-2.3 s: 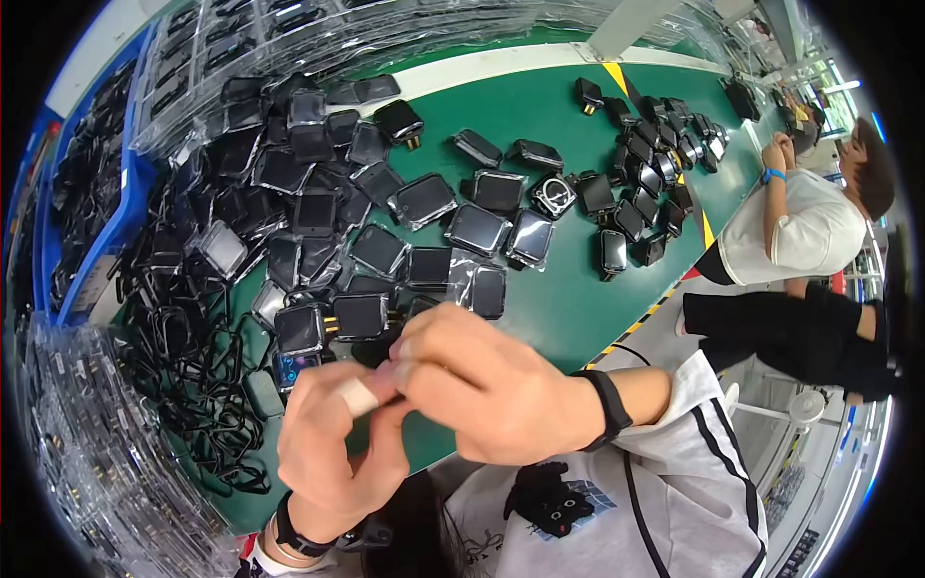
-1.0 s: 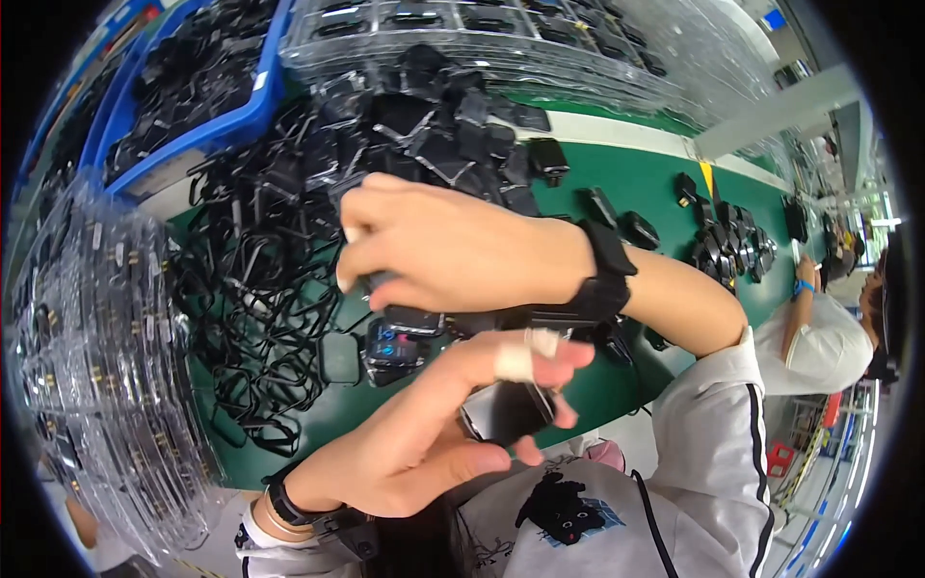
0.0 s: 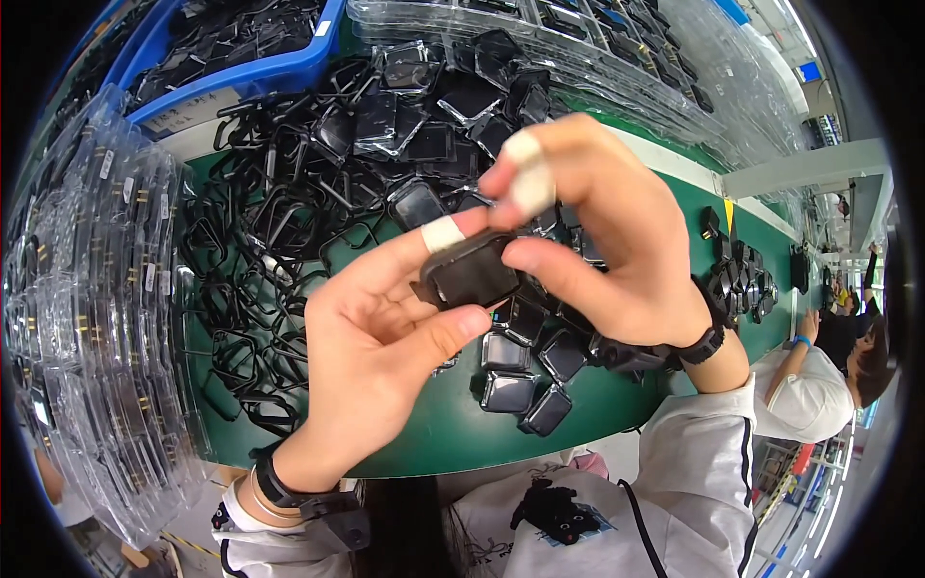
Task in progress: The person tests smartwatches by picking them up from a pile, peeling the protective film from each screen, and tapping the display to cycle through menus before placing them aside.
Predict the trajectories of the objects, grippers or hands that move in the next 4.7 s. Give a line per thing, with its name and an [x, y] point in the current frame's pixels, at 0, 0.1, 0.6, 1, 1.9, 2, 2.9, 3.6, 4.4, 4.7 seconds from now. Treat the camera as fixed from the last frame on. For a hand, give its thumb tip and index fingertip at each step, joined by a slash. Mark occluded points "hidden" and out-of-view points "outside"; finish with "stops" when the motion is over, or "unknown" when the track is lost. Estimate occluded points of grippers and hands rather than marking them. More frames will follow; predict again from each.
black smartwatch body: [470, 272] [480, 277] [364, 198] [441, 293] [340, 258] [357, 271] [483, 311] [530, 340] [534, 372] [519, 379]
watch screen cover with film: hidden [431, 145] [440, 144] [540, 353] [740, 180] [753, 204] [600, 375] [544, 357] [542, 376] [527, 383]
left hand: [492, 312]/[464, 209] [496, 315]/[464, 208] [376, 227]/[333, 140] [465, 392]/[388, 228] [371, 289]/[319, 191] [391, 307]/[336, 195] [482, 355]/[485, 254] [519, 386]/[540, 287] [526, 372]/[520, 341] [530, 391]/[504, 359]
right hand: [524, 242]/[515, 209] [518, 240]/[501, 180] [460, 162]/[446, 120] [556, 373]/[555, 321] [752, 268]/[715, 238] [738, 239]/[723, 221] [614, 396]/[628, 393] [561, 363]/[574, 326] [543, 391]/[561, 351] [525, 388]/[546, 358]

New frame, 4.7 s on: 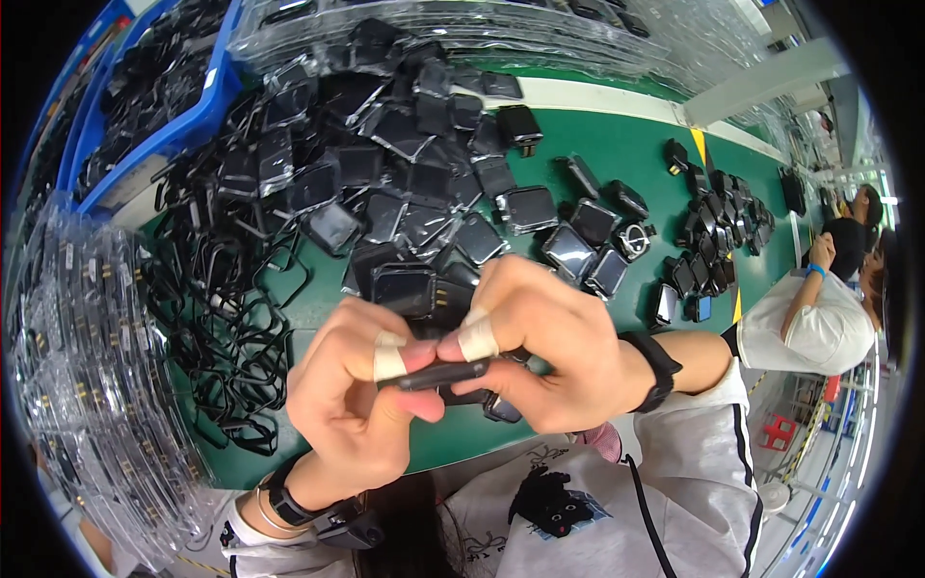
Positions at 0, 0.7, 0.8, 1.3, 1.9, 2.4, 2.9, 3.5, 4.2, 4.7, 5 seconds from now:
black smartwatch body: [439, 374] [656, 298] hidden hidden hidden hidden hidden hidden hidden hidden hidden
black smartwatch body: hidden hidden hidden [486, 496] [163, 222] [274, 124] [468, 172] [509, 260] [409, 201] [454, 212] [491, 233]
watch screen cover with film: [439, 379] [656, 298] hidden hidden hidden hidden hidden hidden hidden hidden hidden
watch screen cover with film: hidden hidden hidden hidden hidden hidden hidden hidden [480, 154] [497, 260] [508, 248]
black plastic bezel frame: hidden hidden hidden hidden hidden [534, 131] [570, 170] [511, 257] hidden hidden hidden
left hand: [450, 386]/[418, 356] [444, 409]/[437, 371] [489, 433]/[481, 345] [489, 543]/[555, 472] [162, 222]/[144, 199] [289, 131]/[263, 94] [489, 213]/[460, 126] [483, 302]/[494, 221] [397, 218]/[380, 157] [468, 273]/[422, 158] [494, 303]/[478, 184]
right hand: [459, 380]/[458, 348] [644, 323]/[657, 285] [609, 365]/[618, 313] [316, 294]/[297, 268] [397, 162]/[386, 146] [572, 159]/[570, 138] [593, 207]/[620, 198] [538, 263]/[545, 200] [525, 149]/[525, 127] [542, 251]/[577, 261] [549, 259]/[554, 208]

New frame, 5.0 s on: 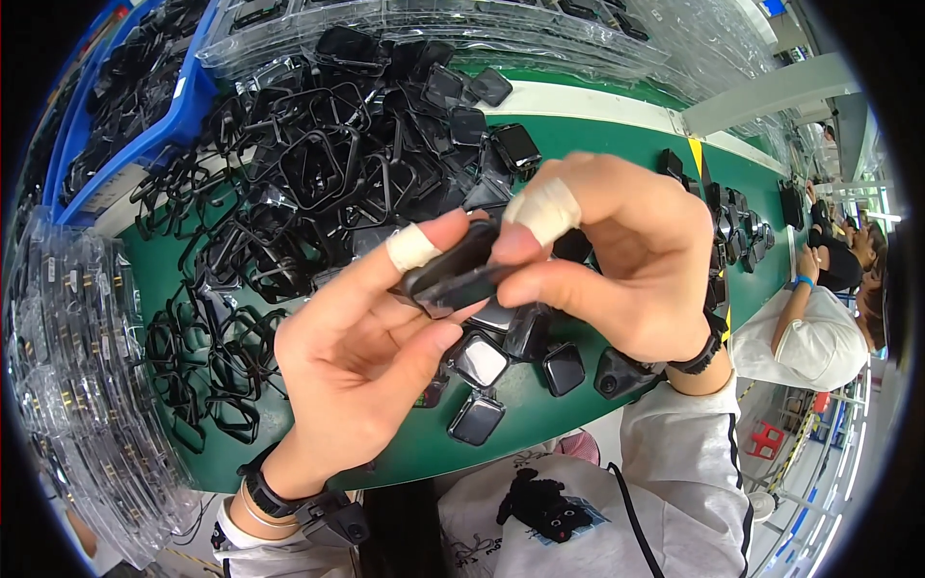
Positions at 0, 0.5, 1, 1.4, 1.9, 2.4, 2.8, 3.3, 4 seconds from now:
black smartwatch body: [452, 263] [446, 288] [431, 313] [571, 294] [662, 287] hidden hidden hidden hidden
black smartwatch body: hidden hidden hidden hidden hidden [527, 377] [400, 278] [412, 255] [432, 295]
watch screen cover with film: [465, 285] [452, 295] [431, 317] [570, 296] [662, 287] hidden hidden hidden hidden
black plastic bezel frame: hidden hidden hidden hidden hidden hidden [476, 234] [465, 240] [429, 297]
left hand: [454, 336]/[439, 208] [462, 323]/[433, 226] [434, 333]/[410, 290] [507, 389]/[478, 287] [480, 366]/[496, 342] [533, 418]/[558, 339] [422, 321]/[376, 234] [452, 338]/[381, 200] [450, 335]/[430, 237]
right hand: [513, 295]/[518, 243] [480, 306]/[473, 249] [453, 332]/[467, 285] [582, 317]/[593, 265] [652, 320]/[665, 266] [491, 219]/[466, 198] [506, 219]/[490, 211] [498, 235]/[484, 207] [463, 262]/[436, 234]

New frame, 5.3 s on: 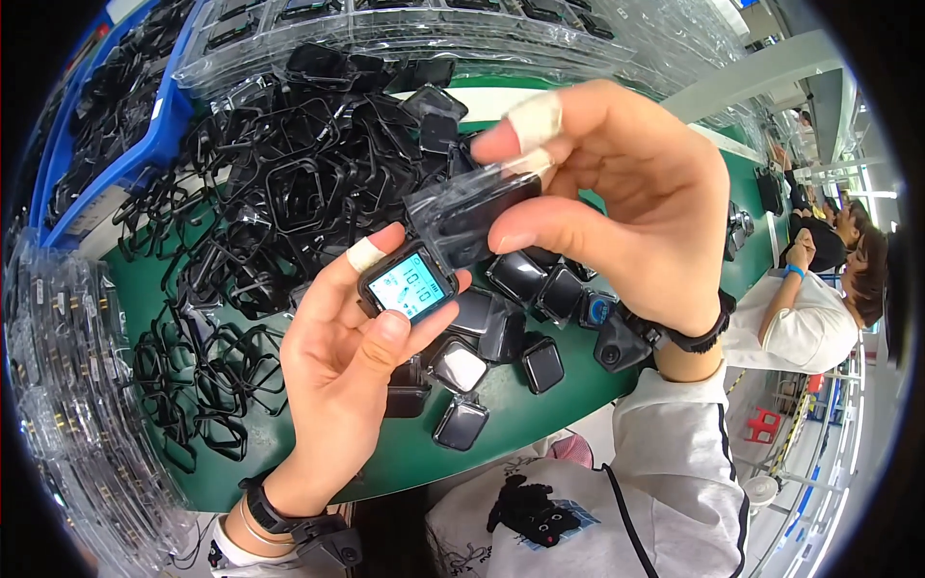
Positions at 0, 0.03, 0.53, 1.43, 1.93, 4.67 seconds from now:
black smartwatch body: [409, 285] [411, 285] [406, 293] [405, 294] [413, 291] [600, 270]
watch screen cover with film: [474, 211] [475, 209] [486, 275] [465, 275] [464, 289] [600, 270]
left hand: [399, 300]/[388, 224] [401, 301]/[390, 225] [409, 317]/[392, 238] [414, 321]/[395, 241] [423, 332]/[396, 237] unknown
right hand: [505, 233]/[493, 123] [507, 233]/[498, 120] [522, 290]/[546, 319] [481, 284]/[519, 298] [484, 314]/[480, 236] [609, 266]/[599, 244]

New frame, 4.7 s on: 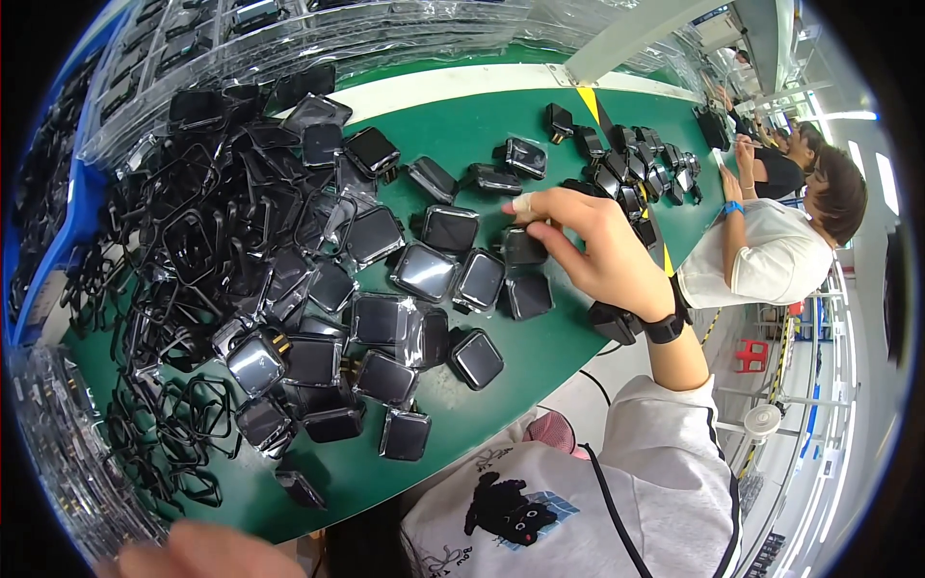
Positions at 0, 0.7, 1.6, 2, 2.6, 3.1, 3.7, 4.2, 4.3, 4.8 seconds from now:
black smartwatch body: hidden hidden [327, 347] [318, 329] [278, 306] [264, 324] [301, 313] [300, 330] [298, 335] [312, 362]
watch screen cover with film: hidden hidden [269, 157] [269, 157] [341, 123] [291, 338] [290, 354] [292, 339] [286, 343] [292, 373]
right hand: [535, 237]/[517, 217] [554, 298]/[516, 231] [334, 306]/[286, 298] [316, 303]/[271, 263] [344, 143]/[301, 102] [379, 324]/[372, 361] [358, 310]/[329, 297] [341, 316]/[296, 277] [333, 331]/[290, 290] [326, 365]/[314, 331]

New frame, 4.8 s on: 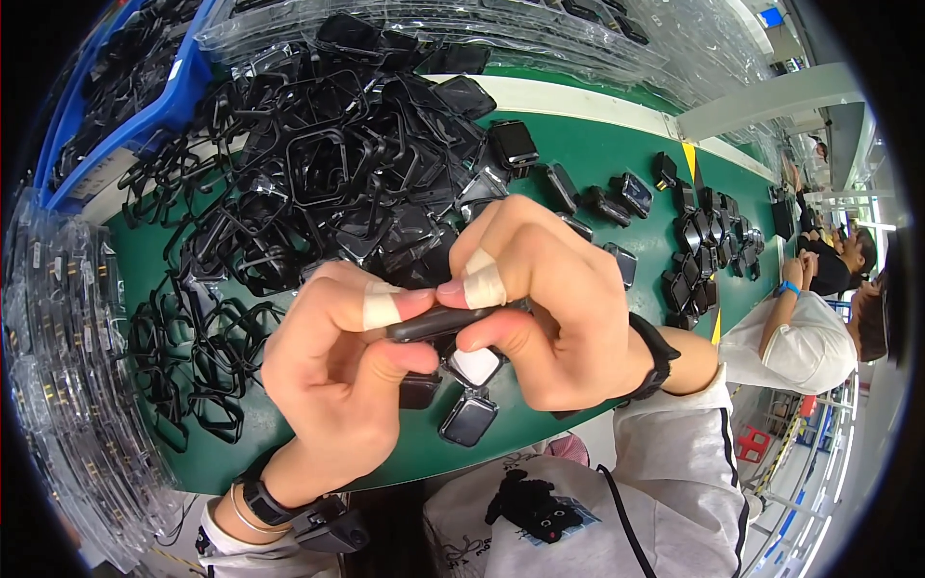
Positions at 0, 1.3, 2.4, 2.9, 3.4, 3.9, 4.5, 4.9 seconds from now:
black smartwatch body: [441, 321] [638, 233] hidden hidden hidden hidden hidden hidden
black smartwatch body: hidden hidden [497, 356] [388, 256] [427, 293] [420, 286] [396, 263] [389, 268]
watch screen cover with film: [441, 325] [642, 234] hidden hidden hidden hidden hidden hidden
watch screen cover with film: hidden hidden hidden hidden hidden hidden [493, 119] [476, 270]
black plastic bezel frame: hidden hidden hidden [479, 198] [424, 283] hidden hidden hidden
left hand: [426, 336]/[399, 296] [460, 366]/[462, 338] [499, 386]/[503, 314] [390, 284]/[366, 209] [423, 330]/[387, 221] [415, 326]/[387, 232] [387, 295]/[369, 217] [396, 296]/[371, 216]
right hand: [451, 328]/[461, 291] [631, 241]/[644, 217] [430, 179]/[420, 163] [500, 153]/[490, 137] [450, 237]/[443, 207] [446, 195]/[422, 161] [534, 130]/[529, 120] [532, 284]/[594, 282]

